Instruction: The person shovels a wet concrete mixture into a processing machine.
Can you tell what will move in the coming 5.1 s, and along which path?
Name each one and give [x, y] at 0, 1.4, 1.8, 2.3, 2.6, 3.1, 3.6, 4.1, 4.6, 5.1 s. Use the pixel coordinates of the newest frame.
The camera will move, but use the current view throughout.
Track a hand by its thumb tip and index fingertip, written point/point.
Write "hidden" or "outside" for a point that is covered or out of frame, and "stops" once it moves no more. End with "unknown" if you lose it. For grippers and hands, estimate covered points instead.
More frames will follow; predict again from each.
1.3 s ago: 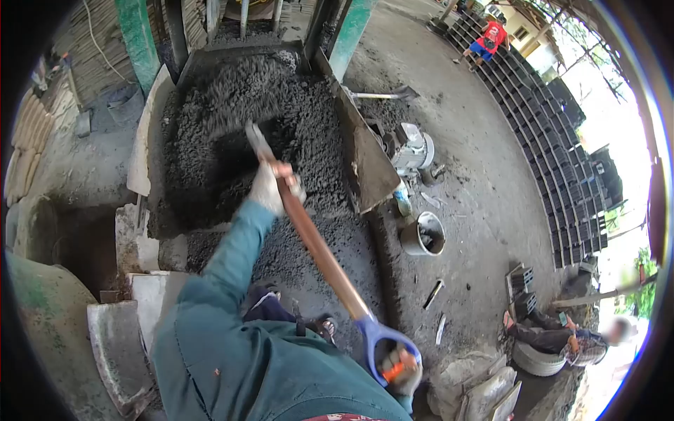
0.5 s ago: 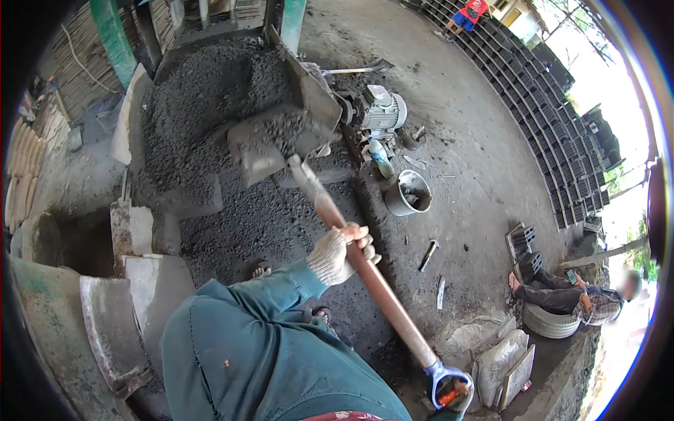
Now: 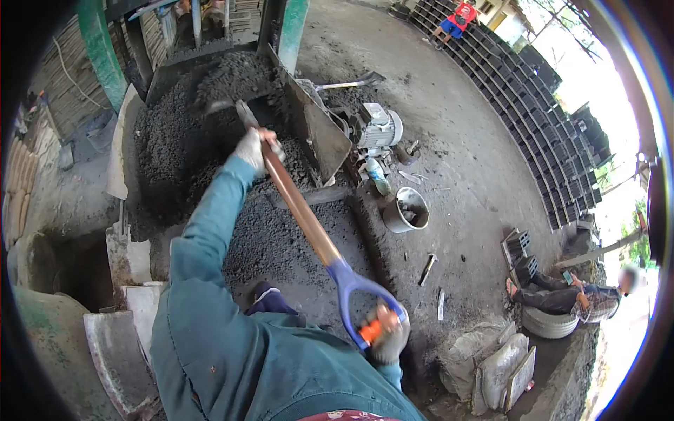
wooden shovel with blue D-grip: [284, 186] [307, 243] [369, 254] [215, 307] [237, 181] [293, 289] [253, 359] [208, 317] [205, 257] [254, 251]
left hand: [271, 132]/[268, 139] [284, 175]/[286, 188] [333, 222]/[378, 236] [201, 232]/[255, 206] [199, 141]/[218, 141] [291, 301]/[289, 300] [247, 354]/[251, 355] [211, 303]/[213, 302] [215, 245]/[220, 248] [267, 240]/[269, 247]
right hand: [383, 308]/[385, 305] [408, 370]/[407, 363] [594, 348]/[593, 347] unknown

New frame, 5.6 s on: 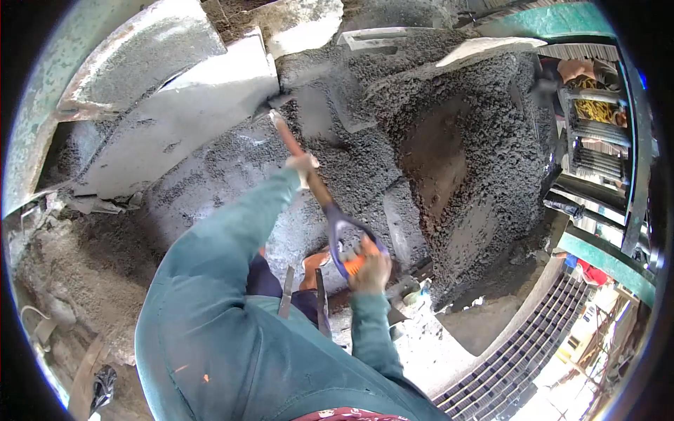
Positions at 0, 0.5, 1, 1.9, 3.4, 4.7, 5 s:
wooden shovel with blue D-grip: [305, 168] [341, 226] [269, 193] [250, 221] [383, 203] [209, 289] [256, 249]
left hand: [316, 161]/[315, 163] [351, 228]/[348, 233] [285, 197]/[280, 195] [260, 212]/[262, 216] [382, 193]/[378, 193] [210, 296]/[204, 295] [261, 247]/[259, 245]
right hand: [366, 237]/[364, 240] [388, 316]/[387, 320] [316, 267]/[319, 265] [313, 274]/[315, 272] [380, 280]/[382, 277] [156, 357]/[158, 358] [202, 301]/[203, 303]

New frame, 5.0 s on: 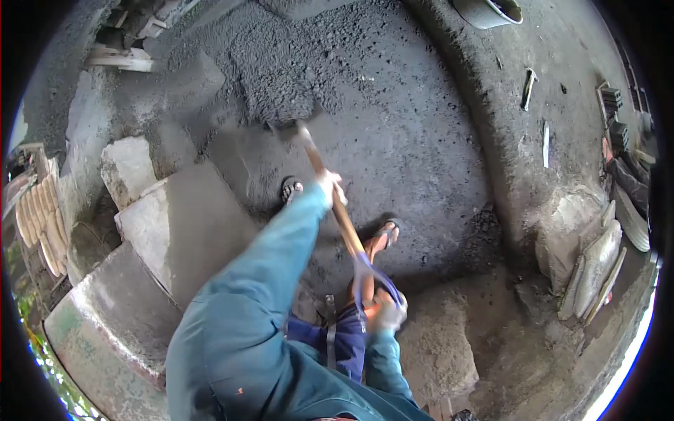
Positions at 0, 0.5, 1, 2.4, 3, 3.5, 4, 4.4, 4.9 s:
wooden shovel with blue D-grip: [327, 186] [301, 192] [384, 285] [317, 91] [344, 144] [420, 250] [485, 251] [459, 219] [368, 67]
left hand: [340, 175]/[338, 178] [319, 187]/[315, 191] [409, 286]/[412, 302] [333, 104]/[330, 112] [354, 145]/[349, 143] [434, 252]/[434, 250] [521, 257]/[516, 264] [460, 223]/[455, 222] [363, 77]/[359, 79]
right hand: [385, 288]/[391, 286] [388, 305]/[392, 307] [466, 363]/[464, 359] [358, 140]/[363, 135] [408, 256]/[413, 252] [481, 339]/[479, 337] [521, 340]/[522, 339] [499, 328]/[500, 326] [412, 162]/[414, 162]

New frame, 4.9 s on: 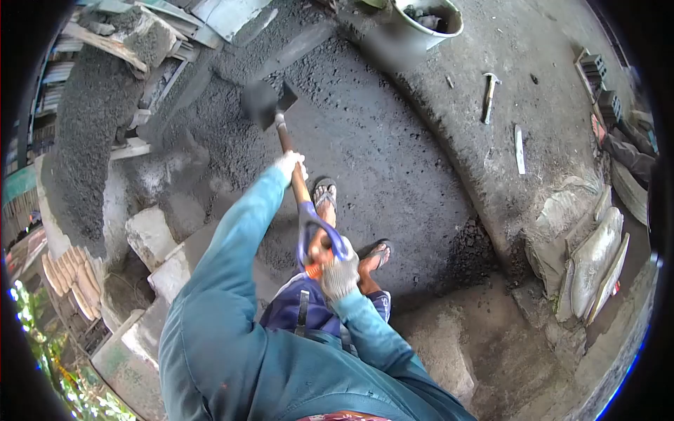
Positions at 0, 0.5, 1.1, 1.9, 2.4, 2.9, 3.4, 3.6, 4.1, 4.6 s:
wooden shovel with blue D-grip: [292, 163] [401, 206] [315, 124] [276, 101] [261, 120] [267, 116] [272, 122] [275, 133] [313, 166] [253, 139]
left hand: [302, 158]/[299, 160] [418, 216]/[414, 216] [336, 126]/[331, 126] [287, 95]/[284, 95] [271, 111]/[269, 113] [281, 113]/[278, 115] [286, 120]/[284, 124] [286, 128]/[286, 132] [340, 170]/[338, 174] [271, 152]/[269, 158]
right hand: [315, 250]/[322, 246] [461, 318]/[458, 313] [390, 237]/[397, 230] [327, 150]/[324, 154] [311, 167]/[308, 161] [322, 177]/[322, 171] [331, 193]/[331, 187] [316, 207]/[325, 198] [385, 221]/[387, 221] [284, 181]/[289, 179]

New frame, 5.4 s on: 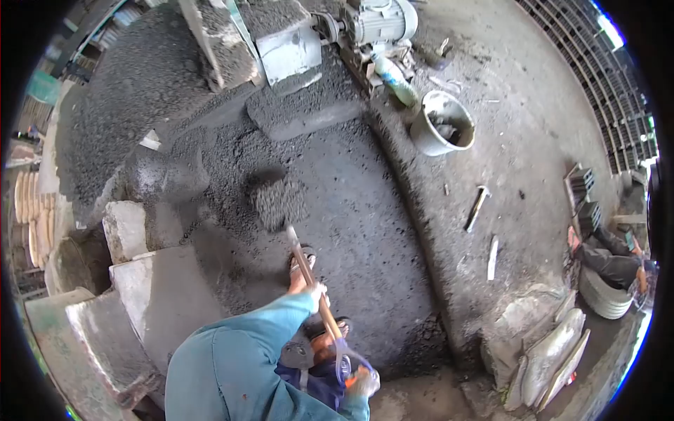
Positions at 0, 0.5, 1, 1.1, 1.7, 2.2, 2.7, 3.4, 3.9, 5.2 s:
wooden shovel with blue D-grip: [312, 282] [326, 346] [324, 355] [302, 339] [245, 293] [259, 350] [297, 339] [232, 217] [249, 257] [46, 240]
left hand: [325, 287]/[321, 282] [357, 377]/[353, 385] [344, 359]/[340, 360] [317, 337]/[313, 338] [266, 302]/[265, 304] [266, 355]/[268, 364] [310, 329]/[308, 332] [205, 250]/[208, 256] [260, 249]/[261, 255] [76, 128]/[80, 137]
right hand: [360, 371]/[364, 367] [396, 416]/[400, 410] outside [347, 417]/[353, 416] [300, 364]/[303, 362] outside outside [251, 270]/[252, 272] [276, 338]/[281, 338] outside

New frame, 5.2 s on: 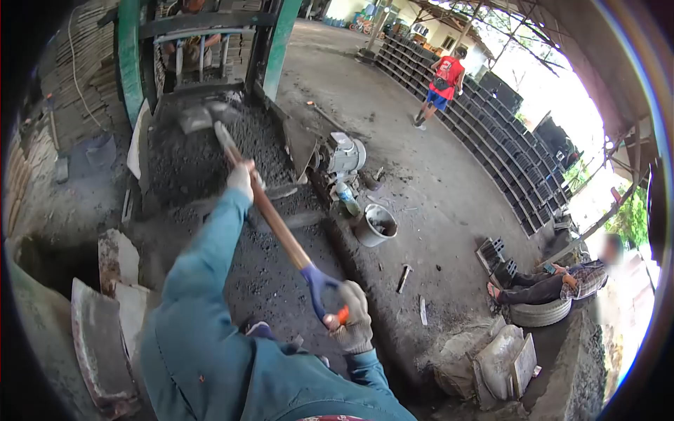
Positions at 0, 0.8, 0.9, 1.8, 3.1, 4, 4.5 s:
wooden shovel with blue D-grip: [257, 192] [255, 197] [250, 186] [339, 260] [351, 202] [211, 136] [244, 160]
left hand: [253, 161]/[251, 166] [255, 180]/[253, 184] [244, 165]/[246, 171] [364, 254]/[358, 261] [303, 157]/[315, 169] [180, 144]/[198, 143] [224, 131]/[224, 140]
right hand: [325, 317]/[347, 289] [380, 307]/[381, 298] [362, 290]/[363, 281] [457, 369]/[454, 367] [513, 285]/[536, 262] [268, 52]/[276, 34] [371, 221]/[374, 219]

